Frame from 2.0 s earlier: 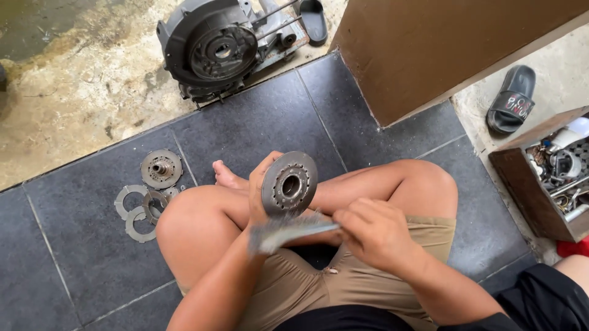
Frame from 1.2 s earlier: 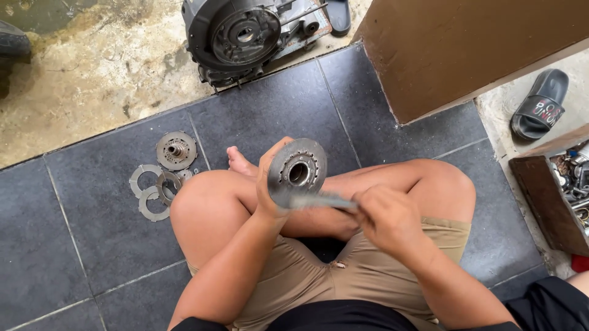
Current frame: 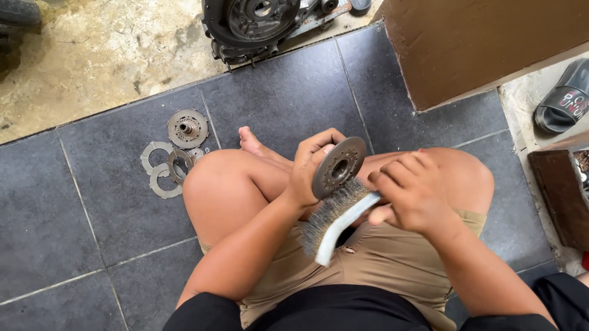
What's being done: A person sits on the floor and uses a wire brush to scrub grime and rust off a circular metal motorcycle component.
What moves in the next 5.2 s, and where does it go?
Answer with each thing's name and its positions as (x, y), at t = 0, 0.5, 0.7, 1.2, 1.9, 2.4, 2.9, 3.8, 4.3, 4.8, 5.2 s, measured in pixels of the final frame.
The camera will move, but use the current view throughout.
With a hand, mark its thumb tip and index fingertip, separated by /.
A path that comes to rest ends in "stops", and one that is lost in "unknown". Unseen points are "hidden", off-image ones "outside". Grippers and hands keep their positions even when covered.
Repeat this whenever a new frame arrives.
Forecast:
round metal clutch hub: (339, 167) (343, 171) (345, 173) (345, 172) (346, 174) (344, 173) (352, 176) (350, 180) (358, 180) stops
wire brush with red handle: (359, 208) (371, 196) (387, 185) (374, 208) (389, 181) (383, 189) (393, 184) (396, 175) (375, 204) (376, 202) (365, 221)
left hand: (335, 147)/(348, 157) (341, 150)/(354, 160) (345, 153)/(357, 162) (341, 147)/(353, 161) (347, 149)/(356, 164) (345, 147)/(352, 164) (354, 150)/(360, 168) (360, 156)/(361, 173) (364, 162)/(365, 174) (360, 158)/(361, 173) (363, 161)/(361, 176)
right hand: (363, 221)/(370, 175) (385, 174)/(391, 171) (407, 158)/(409, 163) (390, 178)/(397, 181) (410, 152)/(415, 155) (407, 158)/(414, 166) (412, 157)/(420, 158) (420, 144)/(418, 158) (396, 167)/(396, 174) (399, 170)/(387, 167) (388, 186)/(385, 179)

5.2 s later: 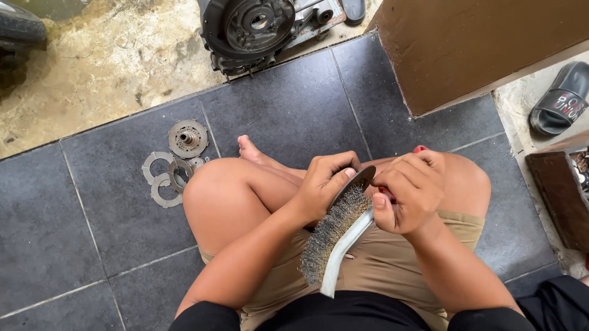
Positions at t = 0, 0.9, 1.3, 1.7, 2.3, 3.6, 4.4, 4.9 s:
round metal clutch hub: (350, 188) (343, 184) (346, 183) (346, 185) (359, 173) (360, 188) (339, 182) (338, 180)
wire brush with red handle: (359, 225) (374, 198) (367, 203) (348, 226) (361, 211) (380, 212) (355, 226) (378, 197)
left hand: (355, 167)/(354, 181) (352, 167)/(354, 178) (353, 162)/(351, 178) (344, 166)/(359, 170) (347, 173)/(367, 162) (359, 168)/(366, 183) (335, 155)/(348, 173) (330, 150)/(343, 172)
right hand: (381, 190)/(378, 184) (393, 165)/(393, 168) (382, 169)/(387, 169) (353, 197)/(366, 194) (387, 173)/(383, 177) (394, 188)/(390, 179) (365, 202)/(379, 195) (400, 166)/(409, 165)

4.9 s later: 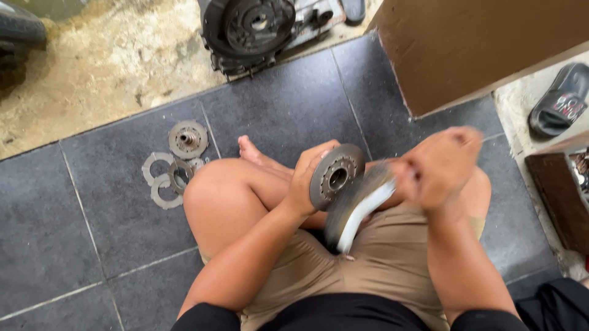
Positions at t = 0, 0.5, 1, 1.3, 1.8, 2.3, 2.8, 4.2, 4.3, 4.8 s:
round metal clutch hub: (337, 177) (338, 170) (344, 171) (346, 175) (345, 173) (345, 179) (346, 178) (347, 179) (348, 181) (348, 174)
wire brush with red handle: (377, 194) (385, 194) (367, 207) (362, 217) (388, 182) (363, 219) (394, 178) (365, 211) (364, 216) (379, 183)
left hand: (329, 148)/(342, 169) (320, 154)/(348, 157) (335, 147)/(363, 159) (342, 146)/(349, 172) (343, 152)/(347, 176) (343, 153)/(348, 179) (348, 154)/(353, 175) (347, 162)/(358, 167) (350, 166)/(360, 169) (345, 160)/(361, 162)
right hand: (398, 163)/(408, 162) (394, 169)/(409, 165) (376, 181)/(391, 175) (365, 193)/(383, 185) (401, 157)/(412, 156) (369, 196)/(385, 187) (413, 146)/(421, 152) (372, 176)/(375, 174) (371, 178)/(375, 176) (395, 153)/(389, 160)

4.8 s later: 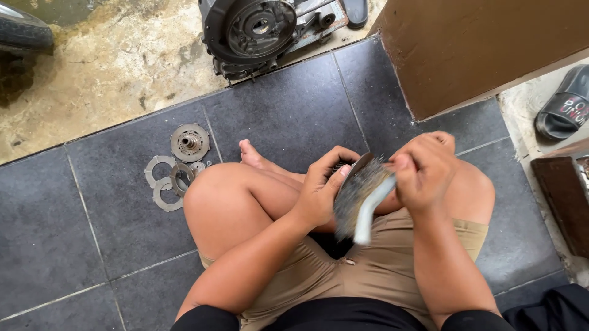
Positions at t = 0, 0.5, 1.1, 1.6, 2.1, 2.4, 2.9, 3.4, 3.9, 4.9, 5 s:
round metal clutch hub: (351, 179) (351, 184) (348, 183) (350, 187) (351, 185) (347, 184) (351, 189) (342, 192) (354, 188) (344, 187) (348, 186)
wire brush with red handle: (381, 189) (371, 209) (360, 217) (384, 193) (372, 205) (377, 192) (362, 222) (388, 182) (379, 208) (384, 185) (362, 212)
left hand: (347, 166)/(363, 168) (350, 177)/(361, 174) (347, 165)/(356, 171) (353, 167)/(360, 175) (354, 169)/(359, 175) (350, 167)/(357, 174) (352, 169)/(358, 176) (350, 168)/(356, 175) (360, 172)/(364, 179) (350, 165)/(356, 175) (350, 165)/(355, 176)
right hand: (398, 159)/(392, 166) (381, 173)/(381, 178) (370, 178)/(373, 184) (405, 159)/(389, 170) (389, 171)/(381, 180) (399, 159)/(390, 174) (372, 186)/(375, 188) (409, 154)/(400, 164) (398, 178)/(395, 174) (404, 153)/(407, 163) (372, 178)/(380, 179)

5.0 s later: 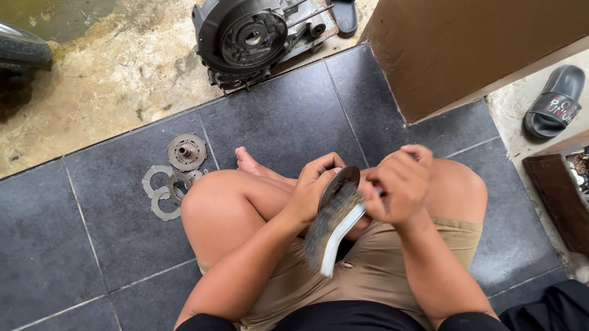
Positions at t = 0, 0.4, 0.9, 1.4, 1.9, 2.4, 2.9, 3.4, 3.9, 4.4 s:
round metal clutch hub: (339, 190) (338, 189) (336, 189) (335, 185) (329, 180) (327, 180) (335, 182) (337, 183) stops
wire brush with red handle: (352, 215) (355, 213) (359, 210) (380, 181) (359, 204) (347, 211) (375, 179) (352, 213) (356, 209) (373, 184)
left hand: (340, 170)/(345, 180) (341, 169)/(346, 178) (341, 168)/(346, 177) (329, 169)/(344, 171) (321, 165)/(341, 166) (321, 161)/(334, 173) (334, 166)/(341, 177) (333, 168)/(343, 180) (335, 169)/(343, 183) (333, 166)/(348, 181)
right hand: (360, 182)/(369, 182) (367, 177)/(373, 182) (372, 172)/(376, 178) (394, 152)/(401, 162) (374, 171)/(383, 179) (356, 179)/(367, 181) (387, 149)/(394, 156) (360, 176)/(370, 177) (373, 165)/(378, 172) (390, 148)/(393, 159)

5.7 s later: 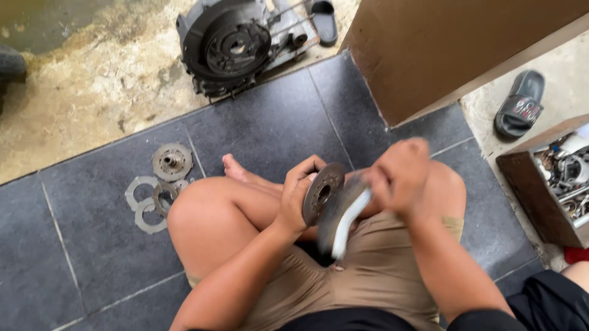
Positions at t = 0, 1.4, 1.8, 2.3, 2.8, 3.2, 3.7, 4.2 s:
round metal clutch hub: (323, 193) (330, 197) (332, 190) (331, 199) (333, 197) (334, 195) (332, 200) (342, 209)
wire brush with red handle: (357, 204) (359, 196) (348, 215) (361, 196) (353, 218) (350, 216) (538, 170) (548, 264)
left hand: (318, 175)/(329, 183) (328, 179)/(340, 190) (326, 178)/(339, 187) (329, 180)/(339, 196) (328, 182)/(339, 195) (330, 180)/(339, 191) (326, 180)/(334, 188) (340, 191)/(348, 198)
right hand: (369, 171)/(379, 174) (381, 163)/(379, 181) (372, 179)/(379, 192) (384, 162)/(389, 178) (369, 177)/(375, 184) (372, 181)/(376, 184) (500, 188)/(506, 177) (518, 249)/(520, 246)

